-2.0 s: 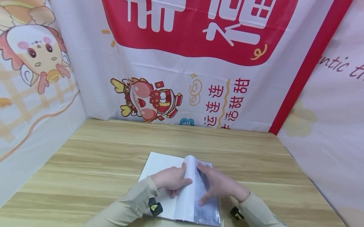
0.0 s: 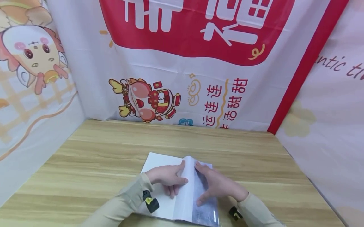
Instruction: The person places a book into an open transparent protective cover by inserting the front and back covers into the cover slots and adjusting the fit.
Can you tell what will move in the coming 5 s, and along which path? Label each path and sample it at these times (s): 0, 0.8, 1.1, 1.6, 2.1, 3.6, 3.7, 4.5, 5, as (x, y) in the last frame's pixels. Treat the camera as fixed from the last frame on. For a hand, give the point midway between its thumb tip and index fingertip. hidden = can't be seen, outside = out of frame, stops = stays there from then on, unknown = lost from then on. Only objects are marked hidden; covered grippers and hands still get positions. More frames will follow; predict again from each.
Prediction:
transparent plastic book cover: (207, 199) (207, 199) (208, 199) (206, 198) (205, 195) (206, 193) stops
right hand: (193, 181) (192, 182) (192, 183) (192, 182) (199, 166) (211, 166) (212, 166) (212, 165) (213, 162)

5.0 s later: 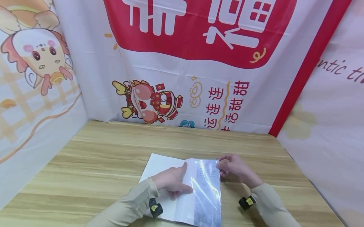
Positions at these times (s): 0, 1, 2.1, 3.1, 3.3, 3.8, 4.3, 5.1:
pale blue paperback book: (183, 190) (182, 190) (184, 188) (191, 185) (189, 185) (185, 185) (181, 185) (178, 186)
transparent plastic book cover: (207, 192) (207, 192) (210, 187) (213, 179) (208, 179) (202, 179) (193, 181) (190, 182)
left hand: (186, 176) (185, 176) (187, 175) (191, 171) (193, 171) (193, 166) (192, 163) (192, 167)
right hand: (214, 163) (216, 181) (214, 171) (220, 161) (218, 162) (212, 162) (203, 160) (194, 160)

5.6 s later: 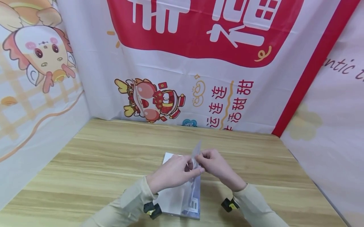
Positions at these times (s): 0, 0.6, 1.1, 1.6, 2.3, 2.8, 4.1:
transparent plastic book cover: (192, 183) (192, 183) (190, 184) (189, 184) (188, 185) (184, 183) (179, 183)
left hand: (195, 170) (190, 173) (184, 172) (182, 172) (178, 173) (168, 173) (160, 178)
right hand: (194, 160) (192, 161) (192, 161) (194, 169) (199, 179) (198, 182) (197, 181)

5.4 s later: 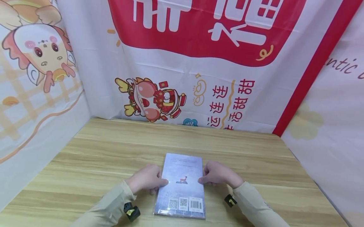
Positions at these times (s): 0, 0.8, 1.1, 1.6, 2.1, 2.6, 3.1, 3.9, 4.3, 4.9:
left hand: (160, 185) (162, 182) (166, 176) (166, 169) (167, 170) (167, 171) (167, 170) (168, 172) (169, 172) (172, 165)
right hand: (200, 182) (203, 175) (204, 171) (204, 164) (205, 164) (205, 164) (204, 163) (202, 162) (198, 167) (199, 164)

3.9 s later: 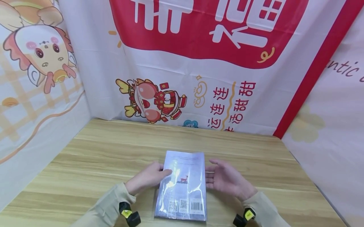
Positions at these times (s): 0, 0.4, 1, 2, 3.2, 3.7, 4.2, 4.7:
pale blue paperback book: (183, 184) (183, 184) (185, 179) (187, 175) (187, 175) (188, 174) (188, 170) (189, 165)
transparent plastic book cover: (183, 184) (183, 184) (185, 179) (187, 175) (187, 175) (188, 174) (188, 170) (189, 165)
left hand: (169, 174) (169, 174) (172, 167) (171, 160) (172, 158) (171, 157) (171, 156) (181, 170)

